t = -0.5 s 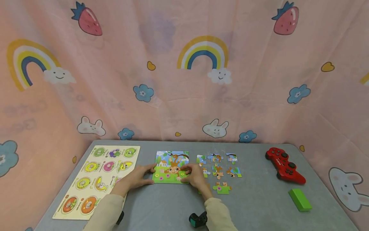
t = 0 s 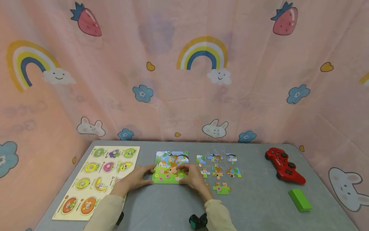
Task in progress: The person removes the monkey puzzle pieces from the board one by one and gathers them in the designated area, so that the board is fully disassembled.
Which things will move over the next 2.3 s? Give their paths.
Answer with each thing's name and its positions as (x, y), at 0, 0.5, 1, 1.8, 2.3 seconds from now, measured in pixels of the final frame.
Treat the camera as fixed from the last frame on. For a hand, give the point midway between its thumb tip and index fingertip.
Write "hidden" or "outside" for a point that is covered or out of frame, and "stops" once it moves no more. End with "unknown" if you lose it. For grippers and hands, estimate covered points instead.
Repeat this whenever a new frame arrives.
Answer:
green corner jigsaw piece with flower: (180, 175) (178, 174) (183, 175) (206, 177) (231, 184)
right hand: (183, 175) (184, 175) (191, 174) (213, 176) (237, 183)

